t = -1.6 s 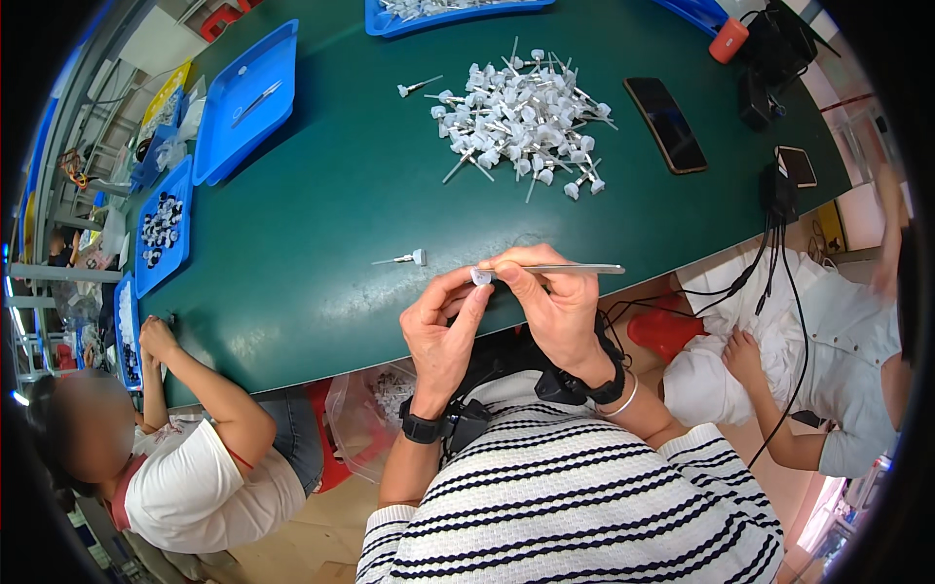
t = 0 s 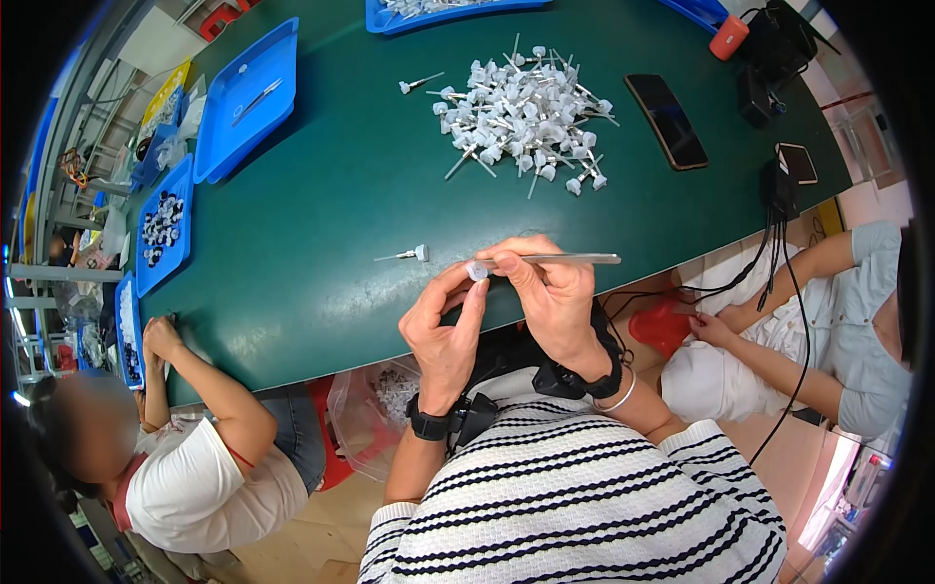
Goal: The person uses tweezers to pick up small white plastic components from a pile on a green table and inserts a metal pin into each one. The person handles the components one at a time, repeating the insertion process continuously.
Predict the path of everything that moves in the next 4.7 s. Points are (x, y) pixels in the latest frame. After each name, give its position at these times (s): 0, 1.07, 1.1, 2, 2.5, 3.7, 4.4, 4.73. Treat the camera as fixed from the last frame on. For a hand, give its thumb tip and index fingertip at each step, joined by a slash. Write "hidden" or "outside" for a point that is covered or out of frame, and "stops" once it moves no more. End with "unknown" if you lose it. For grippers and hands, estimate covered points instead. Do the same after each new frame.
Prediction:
metal tweezers: (552, 258) (542, 258) (541, 257) (541, 256) (529, 254) (561, 257) stops
white plastic component with metal pin: (478, 270) (480, 273) (482, 273) (479, 272) (476, 276) (463, 280) (467, 279) (406, 388)
left hand: (479, 284)/(472, 264) (482, 288)/(474, 267) (483, 288)/(474, 267) (482, 280)/(469, 261) (478, 286)/(462, 270) (465, 274)/(465, 265) (469, 289)/(465, 259) (408, 396)/(397, 369)
right hand: (497, 257)/(493, 253) (494, 260)/(497, 263) (493, 260)/(496, 264) (491, 258)/(494, 261) (484, 262)/(490, 264) (513, 259)/(515, 257) (522, 262)/(519, 257) (521, 259)/(517, 255)

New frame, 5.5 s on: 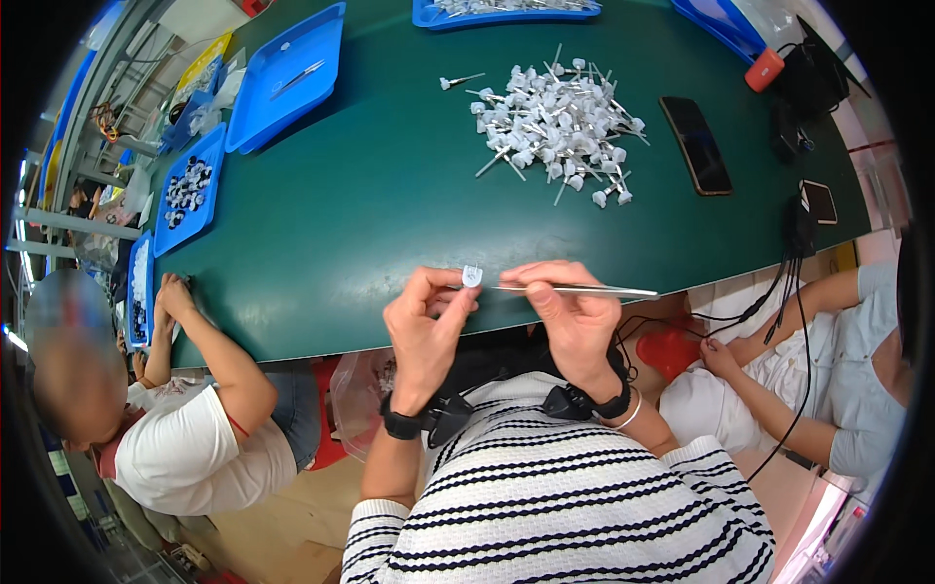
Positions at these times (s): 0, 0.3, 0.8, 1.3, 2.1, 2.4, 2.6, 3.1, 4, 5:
white plastic component with metal pin: (472, 276) (486, 283) (490, 283) (493, 283) (495, 284) (496, 284) (496, 283) (494, 283) (486, 275) (487, 277)
left hand: (472, 287)/(462, 281) (487, 298)/(484, 272) (489, 295)/(485, 273) (493, 296)/(488, 273) stops
right hand: (528, 285)/(520, 274) (516, 295)/(511, 280) (518, 284)/(513, 273) (519, 278)/(511, 268) (518, 278)/(511, 273) (520, 279)/(514, 274) (518, 279)/(511, 274) (513, 276)/(510, 273) stops

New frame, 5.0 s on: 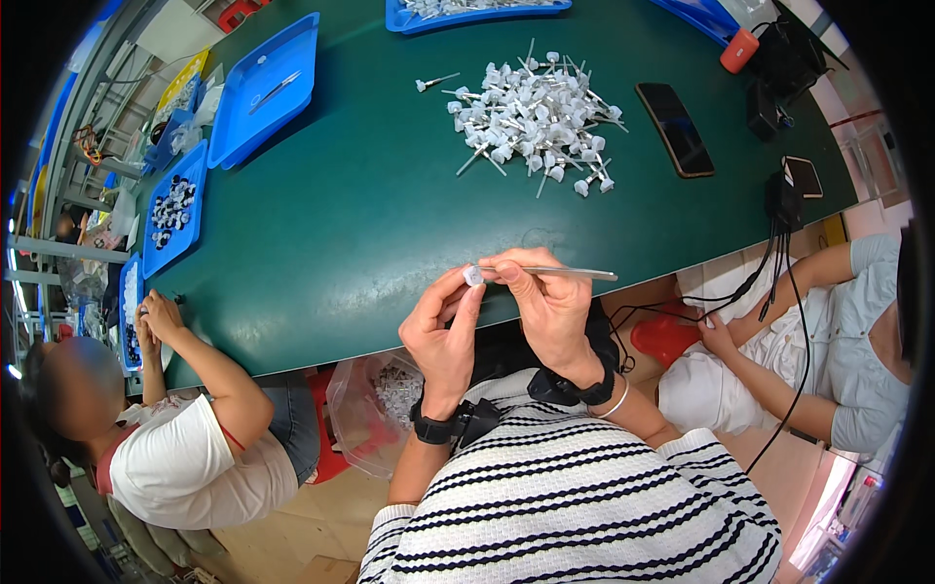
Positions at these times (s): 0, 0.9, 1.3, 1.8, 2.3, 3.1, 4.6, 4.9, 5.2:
metal tweezers: (549, 270) (548, 270) (545, 269) (534, 265) (577, 261) (572, 252) (570, 290) (572, 283) (568, 276)
white plastic component with metal pin: (427, 85) (427, 85) (427, 85) (427, 85) (427, 85) (427, 76) (482, 286) stops
left hand: (475, 289)/(465, 268) (477, 291)/(468, 268) (476, 293)/(467, 269) (475, 292)/(462, 268) (465, 289)/(462, 260) (413, 93)/(427, 76) (484, 296)/(483, 269) stops
right hand: (501, 264)/(493, 263) (497, 265)/(492, 263) (491, 267)/(491, 267) (486, 266)/(486, 267) (526, 258)/(520, 252) (533, 250)/(532, 256) (525, 287)/(514, 272) (525, 279)/(513, 270) (517, 272)/(509, 265)

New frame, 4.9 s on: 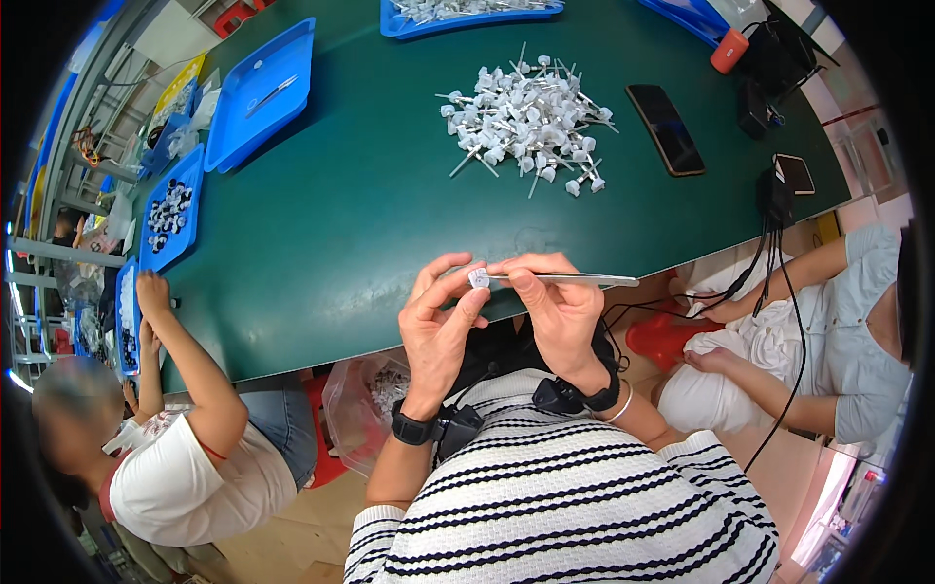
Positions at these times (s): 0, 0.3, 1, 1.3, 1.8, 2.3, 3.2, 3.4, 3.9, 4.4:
metal tweezers: (564, 279) (560, 272) (559, 271) (560, 273) (556, 273) (542, 270) (553, 273) (555, 271) (551, 271) (547, 260)
right hand: (518, 276)/(506, 268) (510, 269)/(502, 263) (509, 267)/(502, 263) (509, 270)/(499, 267) (504, 269)/(498, 267) (487, 273)/(489, 271) (503, 270)/(494, 259) (501, 266)/(493, 260) (498, 265)/(494, 263) (493, 262)/(493, 264)

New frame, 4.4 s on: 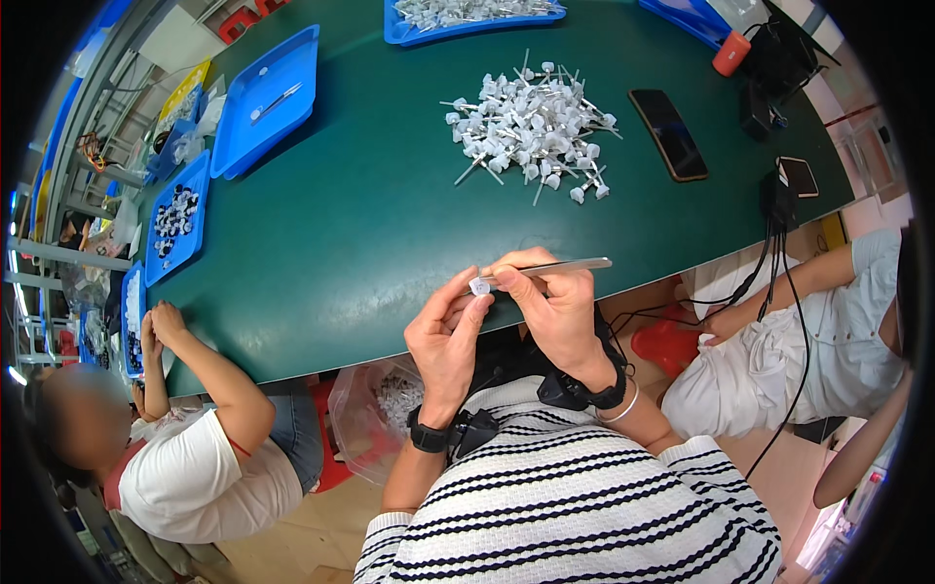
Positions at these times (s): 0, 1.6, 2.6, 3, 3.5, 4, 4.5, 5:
metal tweezers: (551, 267) (544, 277) (572, 257) (622, 224) (657, 236) (572, 279) (559, 282) (562, 283)
left hand: (484, 297)/(472, 271) (480, 296)/(466, 262) (466, 297)/(464, 272) (386, 376)/(378, 364) (476, 163)/(467, 160) (478, 291)/(477, 273) (484, 298)/(476, 277) (487, 299)/(480, 279)
right hand: (497, 270)/(497, 272) (493, 277)/(493, 270) (521, 265)/(518, 259) (582, 221)/(575, 216) (627, 228)/(617, 226) (527, 279)/(514, 267) (508, 282)/(499, 272) (511, 280)/(502, 271)

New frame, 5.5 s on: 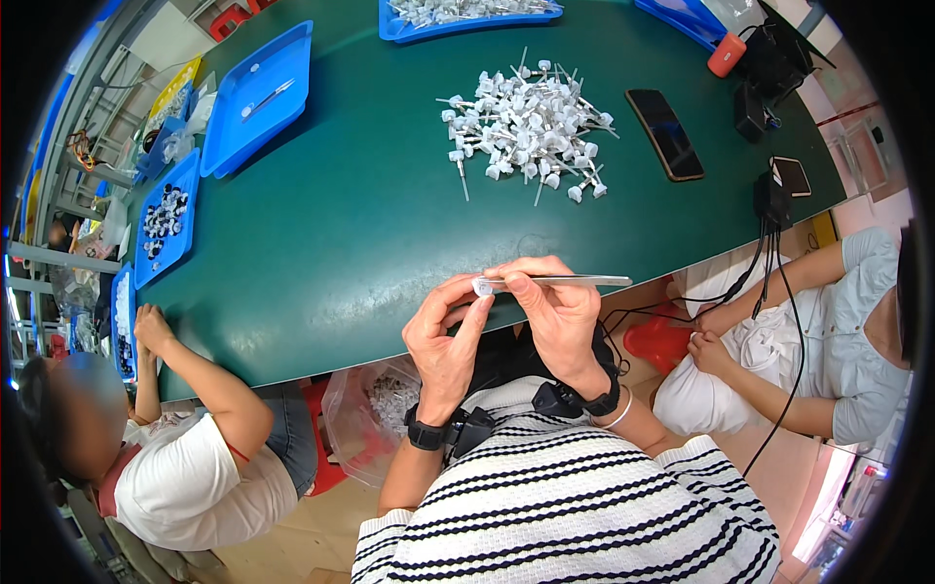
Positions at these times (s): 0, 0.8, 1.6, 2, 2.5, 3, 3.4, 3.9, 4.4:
metal tweezers: (561, 280) (561, 280) (561, 281) (559, 281) (559, 283) (549, 284) (542, 283) (535, 280) (555, 273)
right hand: (510, 279)/(500, 273) (512, 277)/(502, 273) (508, 281)/(500, 274) (507, 280)/(500, 273) (508, 279)/(501, 277) (496, 284)/(497, 279) (486, 279)/(488, 277) (485, 279)/(486, 274) (504, 270)/(496, 264)

